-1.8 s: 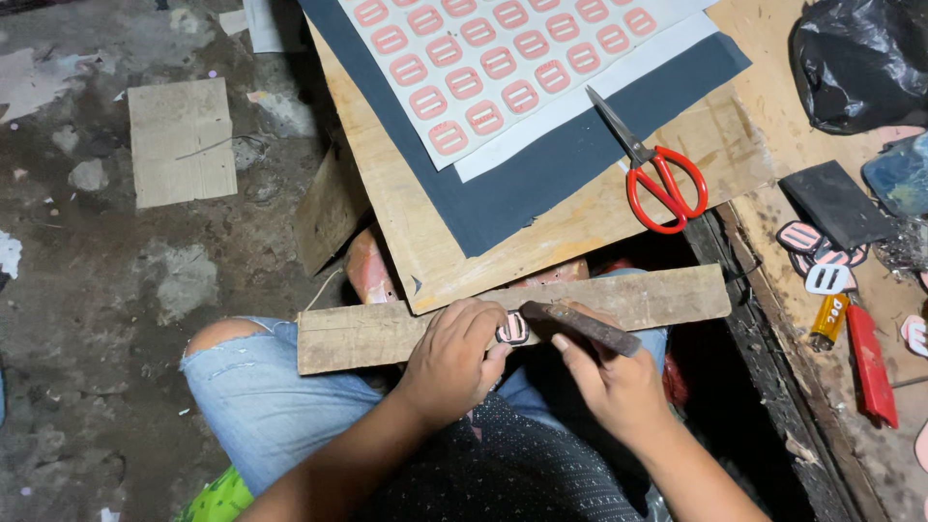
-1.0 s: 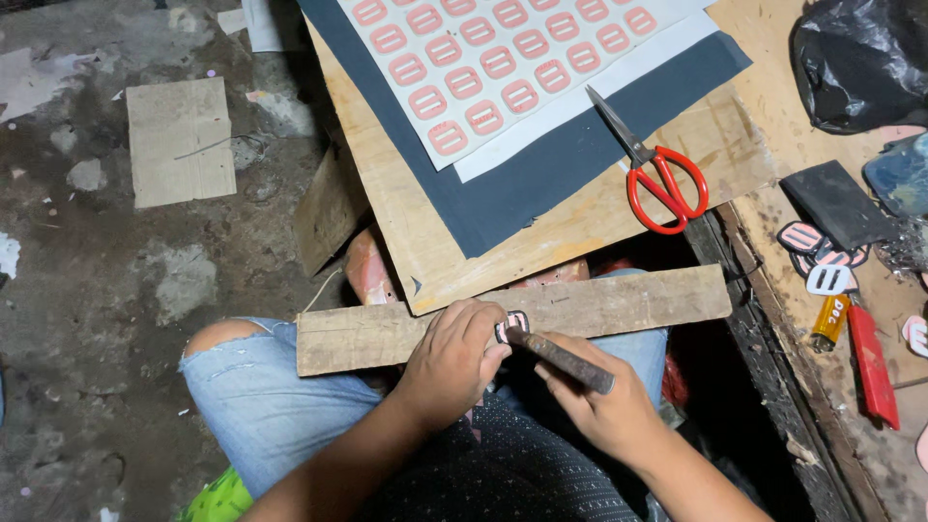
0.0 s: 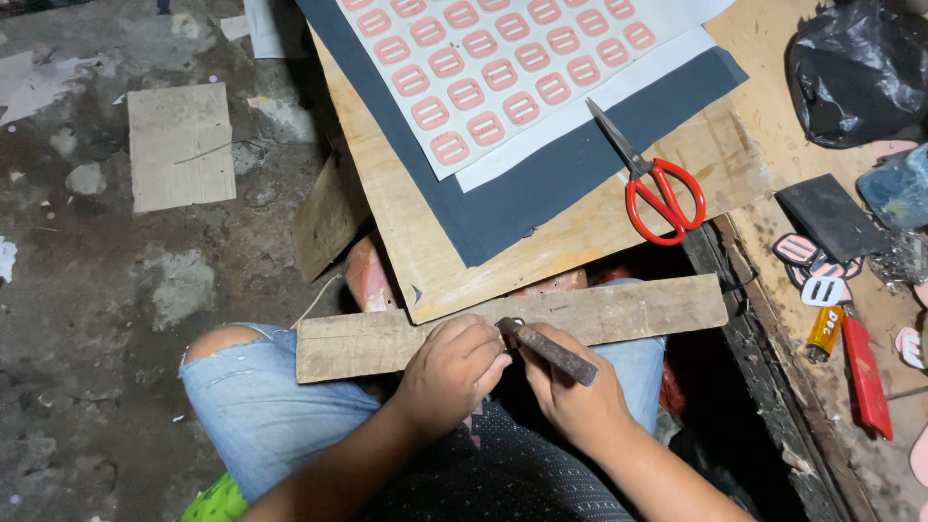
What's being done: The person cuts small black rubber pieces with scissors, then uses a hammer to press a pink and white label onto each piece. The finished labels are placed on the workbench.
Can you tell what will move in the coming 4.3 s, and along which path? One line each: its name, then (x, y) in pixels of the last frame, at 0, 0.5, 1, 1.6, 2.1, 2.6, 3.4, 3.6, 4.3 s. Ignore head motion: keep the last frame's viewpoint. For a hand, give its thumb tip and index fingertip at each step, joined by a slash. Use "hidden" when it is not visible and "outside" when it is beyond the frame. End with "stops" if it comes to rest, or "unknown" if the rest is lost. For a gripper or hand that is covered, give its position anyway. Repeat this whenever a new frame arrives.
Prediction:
hammer with wooden handle: (552, 352) (574, 369) (592, 382) (626, 394) (628, 406) (625, 386) (666, 278) stops
black rubber buckle piece with pink label: (510, 331) (510, 340) (509, 330) (510, 335) (511, 338) (511, 334) (536, 291) (537, 290) outside
left hand: (508, 365)/(502, 351) (508, 371)/(501, 355) (492, 331)/(493, 321) (495, 330)/(496, 318) (497, 329)/(498, 318) (492, 328)/(499, 316) (516, 292)/(524, 278) (517, 291)/(525, 279) (475, 331)/(479, 307)
right hand: (524, 357)/(523, 330) (541, 349)/(541, 323) (566, 345)/(577, 309) (567, 344)/(578, 310) (567, 339)/(580, 302) (567, 339)/(582, 302) (562, 301)/(555, 285) (560, 305)/(555, 286) outside

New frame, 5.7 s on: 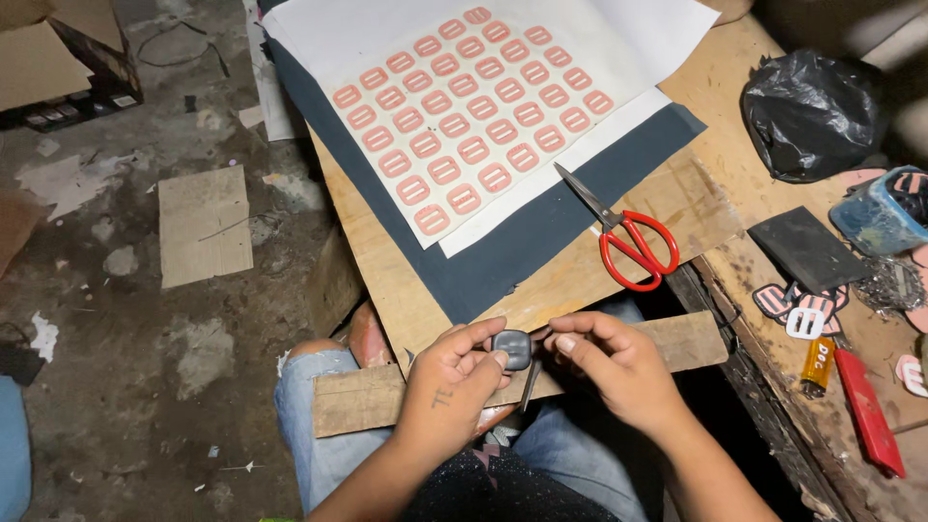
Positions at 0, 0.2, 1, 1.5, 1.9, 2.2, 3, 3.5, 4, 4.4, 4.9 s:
red-handled scissors: (609, 220) (609, 220) (562, 334) (539, 374) (539, 376) (535, 383) (534, 381) (532, 386) (536, 380) (532, 387) (532, 390)
black rubber buckle piece with pink label: (510, 349) (500, 352) (495, 325) (475, 306) (470, 310) (468, 313) (460, 305) (470, 310) (474, 306) (471, 312) (471, 318)
left hand: (502, 364)/(505, 328) (499, 363)/(502, 328) (480, 326)/(492, 315) (463, 311)/(466, 288) (454, 306)/(464, 292) (455, 309)/(465, 293) (449, 309)/(449, 296) (452, 296)/(461, 307) (449, 296)/(465, 304) (447, 296)/(467, 309) (453, 301)/(470, 314)
right hand: (569, 340)/(556, 327) (592, 319)/(586, 304) (569, 385)/(549, 353) (580, 406)/(530, 414) (576, 396)/(532, 413) (554, 403)/(535, 414) (546, 425)/(539, 417) (558, 405)/(524, 421) (576, 390)/(535, 423) (545, 415)/(531, 423) (545, 428)/(548, 433)

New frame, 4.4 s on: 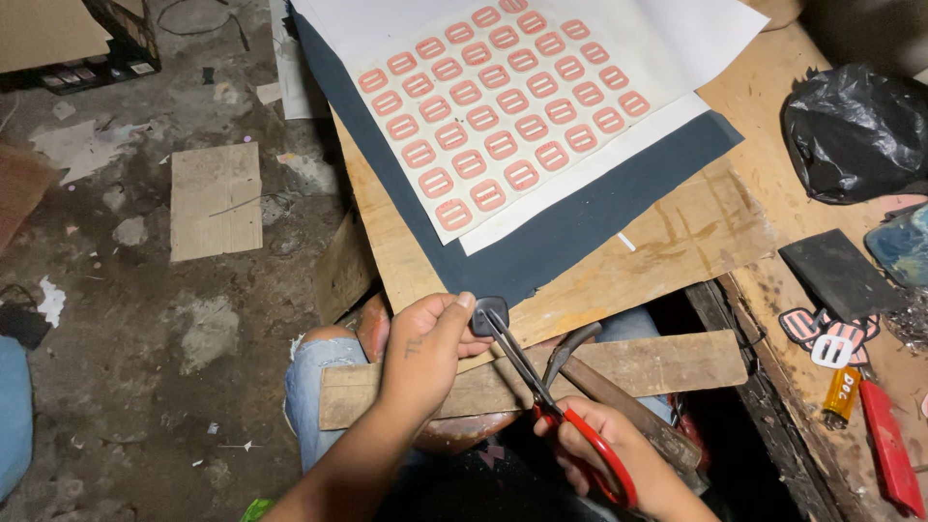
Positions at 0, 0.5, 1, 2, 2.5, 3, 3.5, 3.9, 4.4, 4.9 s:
red-handled scissors: (545, 397) (543, 399) (558, 403) (561, 405) (557, 403) (559, 404) (557, 405) (556, 403) (558, 404) (566, 405)
black rubber buckle piece with pink label: (489, 316) (488, 322) (483, 335) (484, 348) (483, 345) (482, 338) (487, 315) (487, 320) (493, 327) (498, 329)
left hand: (465, 298)/(484, 312) (472, 303)/(486, 317) (479, 313)/(484, 326) (479, 322)/(486, 337) (476, 320)/(483, 335) (471, 316)/(474, 327) (478, 322)/(476, 307) (471, 310)/(482, 314) (476, 317)/(487, 327) (481, 320)/(494, 328)
right hand: (558, 428)/(542, 435) (555, 440)/(557, 445) (572, 452)/(583, 417) (573, 453)/(592, 414) (579, 448)/(575, 418) (580, 450)/(577, 416) (574, 443)/(544, 440) (571, 435)/(549, 436) (578, 431)/(550, 438) (594, 425)/(560, 445)

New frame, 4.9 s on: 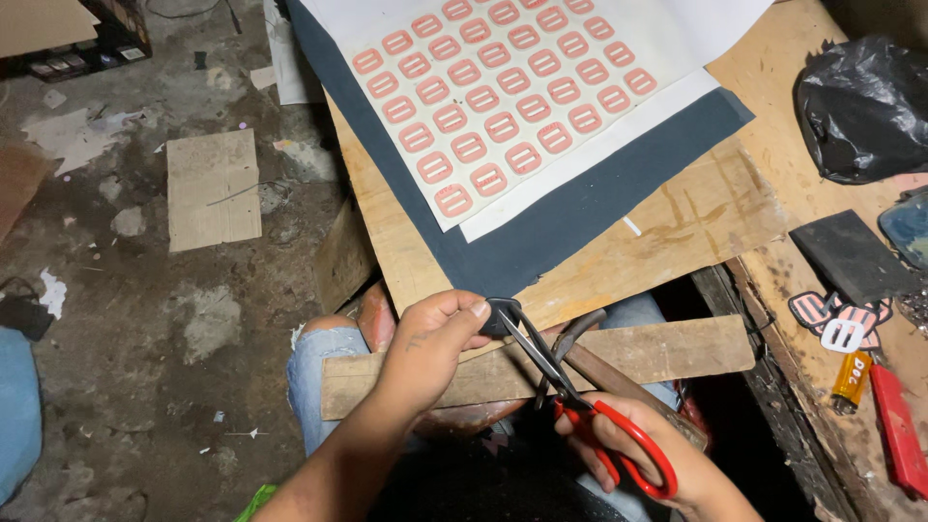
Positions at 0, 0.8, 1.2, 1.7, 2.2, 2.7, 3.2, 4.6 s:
red-handled scissors: (570, 393) (555, 390) (552, 389) (552, 393) (549, 396) (549, 396) (627, 234) (620, 231)
black rubber buckle piece with pink label: (500, 316) (491, 314) (495, 302) (490, 315) (490, 319) (492, 321) (482, 315) (519, 348)
left hand: (483, 307)/(496, 316) (479, 310)/(481, 308) (484, 312)/(485, 296) (471, 291)/(488, 303) (478, 297)/(486, 321) (478, 300)/(488, 319) (483, 330)/(482, 301) (512, 348)/(516, 329)
right hand: (600, 413)/(564, 433) (568, 433)/(569, 428) (581, 422)/(545, 433) (594, 416)/(546, 435) (564, 436)/(552, 429) (564, 442)/(564, 444) (634, 271)/(657, 244) (541, 361)/(529, 334)

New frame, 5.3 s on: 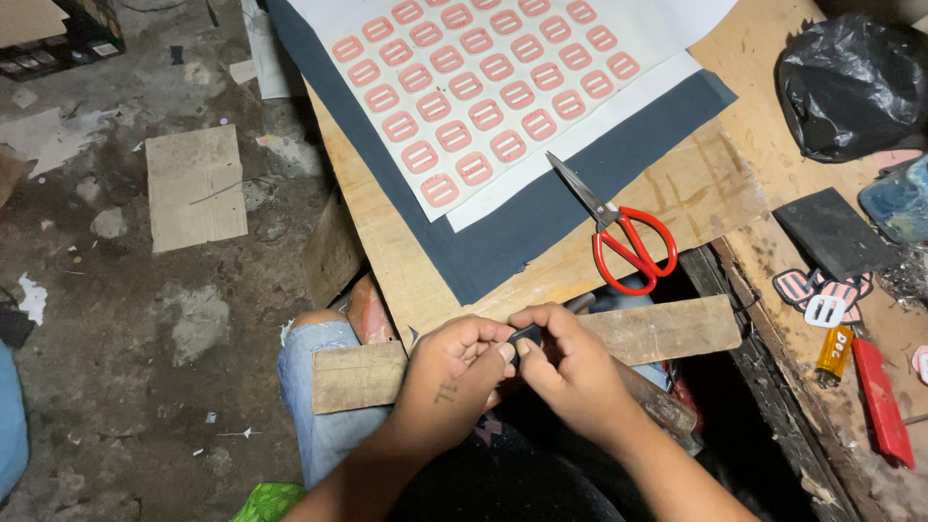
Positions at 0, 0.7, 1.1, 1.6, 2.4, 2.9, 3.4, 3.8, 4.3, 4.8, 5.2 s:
hammer with wooden handle: (645, 394) (645, 394) (645, 394) (574, 351) (577, 382) (555, 395) (577, 403) (598, 393) (599, 374) (566, 413) (585, 415)
black rubber buckle piece with pink label: (523, 339) (518, 342) (511, 357) (489, 324) (501, 329) (504, 331) (519, 364) (495, 321) (532, 364) (519, 335) (522, 354)
left hand: (507, 353)/(515, 344) (494, 344)/(504, 329) (501, 363)/(516, 329) (477, 329)/(480, 305) (486, 336)/(489, 323) (495, 348)/(500, 340) (496, 364)/(502, 356) (479, 339)/(479, 324) (522, 356)/(530, 337) (507, 347)/(506, 339) (506, 353)/(511, 352)
right hand: (522, 350)/(515, 325) (538, 349)/(536, 329) (533, 349)/(527, 324) (561, 366)/(579, 331) (561, 382)/(563, 353) (535, 399)/(531, 364) (522, 409)/(544, 387) (551, 376)/(574, 364) (553, 378)/(564, 371) (522, 394)/(541, 384) (538, 400)/(570, 400)

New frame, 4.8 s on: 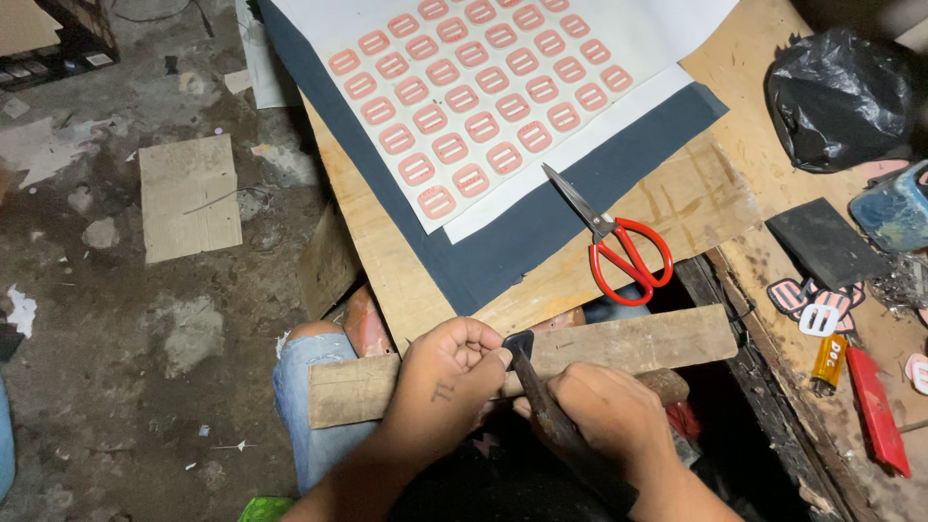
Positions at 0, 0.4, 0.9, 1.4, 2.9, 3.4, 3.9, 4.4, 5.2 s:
hammer with wooden handle: (566, 428) (585, 431) (593, 439) (622, 374) (570, 333) (563, 316) (581, 310) stops
black rubber buckle piece with pink label: (518, 348) (521, 368) (515, 357) (541, 366) hidden hidden hidden hidden hidden
left hand: (505, 361)/(505, 352) (505, 367)/(509, 366) (501, 358)/(504, 357) (516, 384)/(512, 343) (518, 415)/(516, 358) (518, 410)/(534, 335) (523, 404)/(533, 327) (501, 393)/(501, 322) (549, 363)/(547, 310)
right hand: (521, 409)/(540, 398) (537, 415)/(570, 415) (543, 418)/(577, 419) (569, 368)/(562, 357) (539, 337)/(550, 305) (536, 315)/(541, 284) (644, 245)/(654, 232) (770, 293)/(784, 277) (589, 338)/(595, 310)

